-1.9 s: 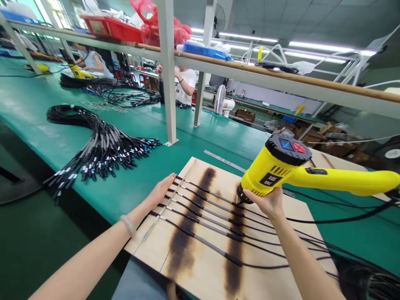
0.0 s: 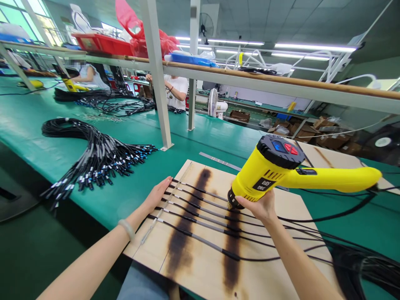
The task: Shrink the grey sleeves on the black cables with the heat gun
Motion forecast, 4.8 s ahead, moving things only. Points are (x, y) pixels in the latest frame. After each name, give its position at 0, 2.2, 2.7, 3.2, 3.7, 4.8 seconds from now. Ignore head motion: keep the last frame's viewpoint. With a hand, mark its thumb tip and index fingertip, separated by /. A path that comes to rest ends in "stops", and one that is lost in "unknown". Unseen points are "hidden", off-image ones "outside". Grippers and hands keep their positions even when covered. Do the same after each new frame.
yellow heat gun: (270, 170) hidden (271, 178) (272, 178) (274, 169) (276, 187)

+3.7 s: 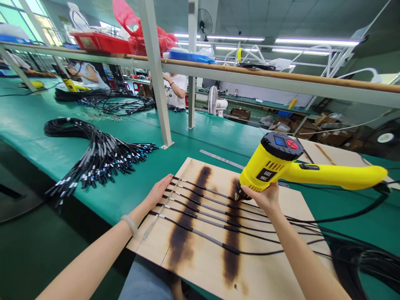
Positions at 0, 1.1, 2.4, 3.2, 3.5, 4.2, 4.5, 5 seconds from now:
yellow heat gun: (273, 164) (274, 182) (281, 186) (300, 193) (300, 195) (293, 196) (291, 199) (290, 200)
left hand: (170, 178)/(174, 175) (171, 178)/(174, 175) (171, 178)/(174, 176) (203, 219)/(204, 218) (203, 226)/(205, 226) (207, 217)/(207, 221) (200, 218)/(202, 221) (196, 223)/(198, 227)
right hand: (241, 184)/(255, 173) (239, 211)/(249, 195) (242, 215)/(252, 198) (250, 218)/(263, 200) (249, 221)/(260, 202) (245, 221)/(258, 204) (247, 225)/(260, 210) (246, 226)/(257, 209)

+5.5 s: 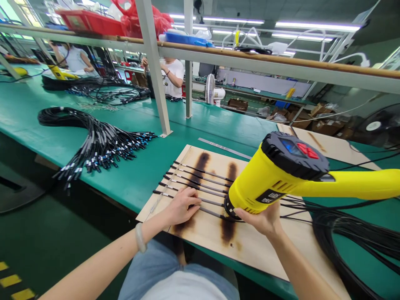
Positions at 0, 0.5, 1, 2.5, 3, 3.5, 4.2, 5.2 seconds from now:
yellow heat gun: (276, 177) (284, 184) (289, 186) (275, 170) (268, 149) (268, 142) (283, 174) (176, 157)
left hand: (199, 206)/(201, 207) (198, 207)/(201, 208) (198, 208)/(201, 208) (175, 189)/(177, 189) (145, 183)/(144, 184) (146, 182)/(145, 184) (144, 182)/(144, 182) (176, 168)/(172, 151)
right hand: (235, 207)/(240, 194) (240, 212)/(246, 197) (243, 214)/(248, 197) (240, 197)/(249, 180) (236, 174)/(248, 159) (239, 162)/(251, 150) (244, 204)/(251, 187) (263, 186)/(250, 187)

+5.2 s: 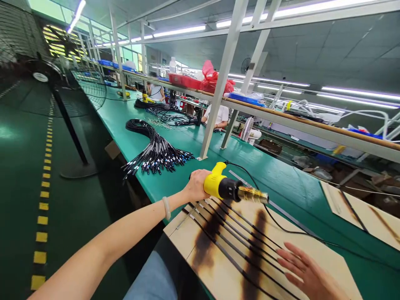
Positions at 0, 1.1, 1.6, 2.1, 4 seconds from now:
yellow heat gun: (217, 183) (193, 167) stops
bunch of black cables with grey sleeves: (234, 239) (234, 239) (239, 242) (239, 242) (270, 242)
left hand: (212, 193)/(214, 176) (188, 193)/(183, 180) (196, 216)/(199, 219) (205, 209)/(207, 210) (234, 204)/(244, 209)

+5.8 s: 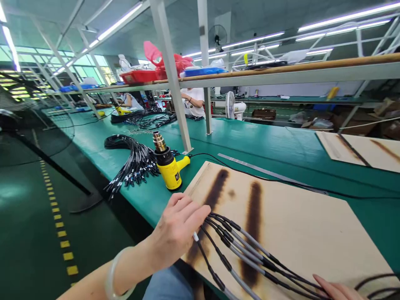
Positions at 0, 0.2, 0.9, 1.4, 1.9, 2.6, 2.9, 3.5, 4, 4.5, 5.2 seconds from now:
bunch of black cables with grey sleeves: (246, 253) (239, 257) (231, 256) (225, 245) (233, 242) (224, 237) (224, 234) (223, 228) (223, 217) (218, 218) (220, 221)
left hand: (197, 215)/(211, 212) (196, 227)/(210, 221) (197, 233)/(212, 231) (194, 235)/(212, 232) (198, 224)/(216, 222) (201, 220)/(213, 230) (199, 214)/(210, 223) (199, 211)/(206, 218) (198, 201)/(198, 203) (197, 227)/(196, 209) (197, 207)/(197, 210)

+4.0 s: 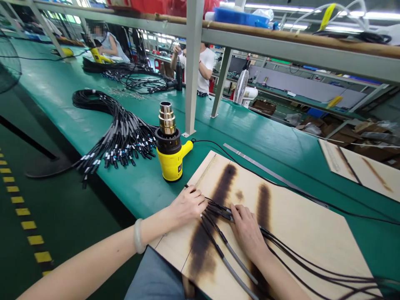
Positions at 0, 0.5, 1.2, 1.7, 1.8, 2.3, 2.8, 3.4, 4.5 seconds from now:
left hand: (206, 202)/(204, 204) (203, 233)/(202, 211) (201, 207)/(200, 211) (199, 211)/(198, 214) (199, 211)/(197, 214) (199, 211)/(198, 214) (198, 211)/(197, 214) (183, 183)/(186, 182) (174, 178)/(174, 174)
right hand: (234, 217)/(229, 205) (233, 219)/(229, 213) (236, 221)/(231, 217) (236, 223)/(228, 219) (233, 222)/(228, 221) (231, 222)/(224, 219) (227, 219)/(222, 220) (231, 224)/(226, 213) (232, 214)/(230, 220)

